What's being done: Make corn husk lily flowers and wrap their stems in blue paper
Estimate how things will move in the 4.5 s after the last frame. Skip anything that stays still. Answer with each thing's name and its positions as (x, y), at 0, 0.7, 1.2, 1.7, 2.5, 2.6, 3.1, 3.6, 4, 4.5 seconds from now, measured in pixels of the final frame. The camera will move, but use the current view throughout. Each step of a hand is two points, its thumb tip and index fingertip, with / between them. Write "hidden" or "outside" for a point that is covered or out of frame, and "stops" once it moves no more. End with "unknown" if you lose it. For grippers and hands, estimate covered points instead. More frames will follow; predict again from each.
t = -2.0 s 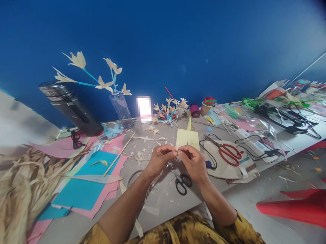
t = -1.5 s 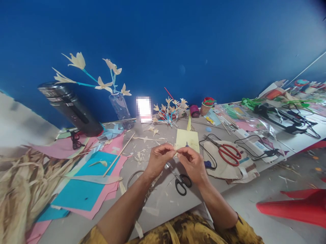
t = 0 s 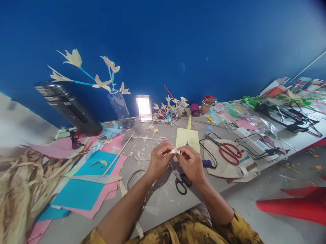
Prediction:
small corn husk lily flower: (175, 151) (172, 148) (149, 131) (141, 142) (138, 142) (137, 142) (141, 143) stops
left hand: (178, 152)/(178, 154) (177, 151)/(176, 150) (155, 138)/(153, 140) (147, 146)/(145, 150) (144, 147)/(142, 150) (144, 146)/(142, 150) (147, 147)/(144, 150) (146, 147)/(143, 150) (147, 150)/(145, 154) (148, 151)/(145, 155)
right hand: (178, 153)/(177, 156) (180, 154)/(177, 154) (223, 167)/(222, 168) (179, 153)/(177, 156) (163, 138)/(163, 138) (163, 136)/(163, 138) (164, 137)/(163, 136) (161, 134)/(160, 133) (157, 150)/(152, 151) (160, 153)/(153, 153)

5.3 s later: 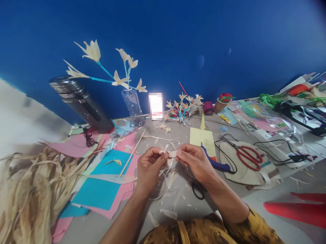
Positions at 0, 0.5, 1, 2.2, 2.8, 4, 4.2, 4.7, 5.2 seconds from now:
left hand: (169, 154)/(163, 156) (172, 157)/(164, 157) (171, 156)/(164, 157) (173, 158)/(170, 157) stops
right hand: (176, 151)/(177, 159) (176, 152)/(178, 160) (177, 154)/(178, 161) (179, 154)/(176, 157) (177, 154)/(175, 157) (175, 158)/(174, 159) (175, 158)/(175, 160) (176, 160)/(176, 162) (177, 164)/(176, 167)

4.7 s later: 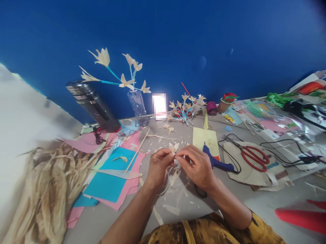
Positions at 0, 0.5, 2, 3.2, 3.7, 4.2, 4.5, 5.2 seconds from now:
right hand: (178, 156)/(177, 158) (179, 160)/(178, 163) (193, 196)/(192, 202) unknown

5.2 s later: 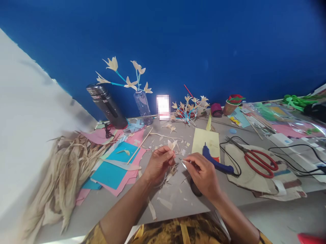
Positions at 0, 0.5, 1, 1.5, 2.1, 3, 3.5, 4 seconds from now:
small corn husk lily flower: (172, 145) (170, 144) (177, 144) (193, 146) (189, 143) (191, 144) stops
blue hot glue gun: (212, 160) (212, 160) (211, 160) (211, 160) (226, 156) (215, 166) stops
left hand: (175, 152)/(171, 155) (173, 150)/(169, 153) (181, 151)/(177, 153) (197, 151)/(191, 151) (193, 149)/(189, 152) (194, 151)/(190, 149) stops
right hand: (187, 162)/(184, 164) (210, 165)/(206, 163) (217, 166)/(213, 157) (216, 164)/(213, 158) (227, 168)/(222, 157) (218, 178)/(211, 170) (221, 179)/(213, 172) (223, 181)/(214, 174)

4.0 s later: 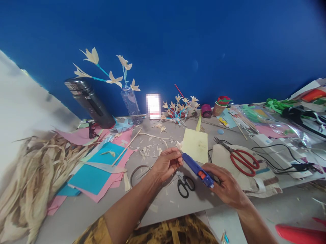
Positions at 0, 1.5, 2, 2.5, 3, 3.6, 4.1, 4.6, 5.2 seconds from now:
small corn husk lily flower: (179, 146) (165, 134) (167, 137) (169, 137) (171, 139) (181, 147) stops
blue hot glue gun: (198, 171) (200, 158) (217, 168) stops
left hand: (182, 153)/(178, 152) (169, 142)/(165, 142) (170, 144)/(167, 145) (172, 144)/(168, 146) (175, 147)/(171, 148) (184, 154)/(181, 154) (185, 155)/(183, 155) (185, 155)/(181, 155) (184, 154)/(180, 154)
right hand: (208, 182)/(200, 175) (197, 163)/(196, 159) (174, 171)/(176, 175) (172, 170)/(171, 168) (182, 155)/(184, 155) (187, 149)/(187, 150) (187, 150)/(186, 153) stops

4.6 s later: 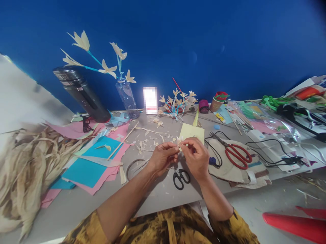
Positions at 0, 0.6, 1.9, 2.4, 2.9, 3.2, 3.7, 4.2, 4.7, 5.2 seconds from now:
small corn husk lily flower: (178, 142) (179, 141) (179, 143) (180, 143) (176, 140) (175, 140) (177, 144) (180, 150) stops
right hand: (183, 144)/(182, 147) (183, 145)/(182, 148) (184, 145)/(183, 149) (184, 145)/(183, 149) (184, 147)/(183, 149) (181, 148)/(181, 152) (181, 150)/(181, 152) (181, 153)/(182, 154) stops

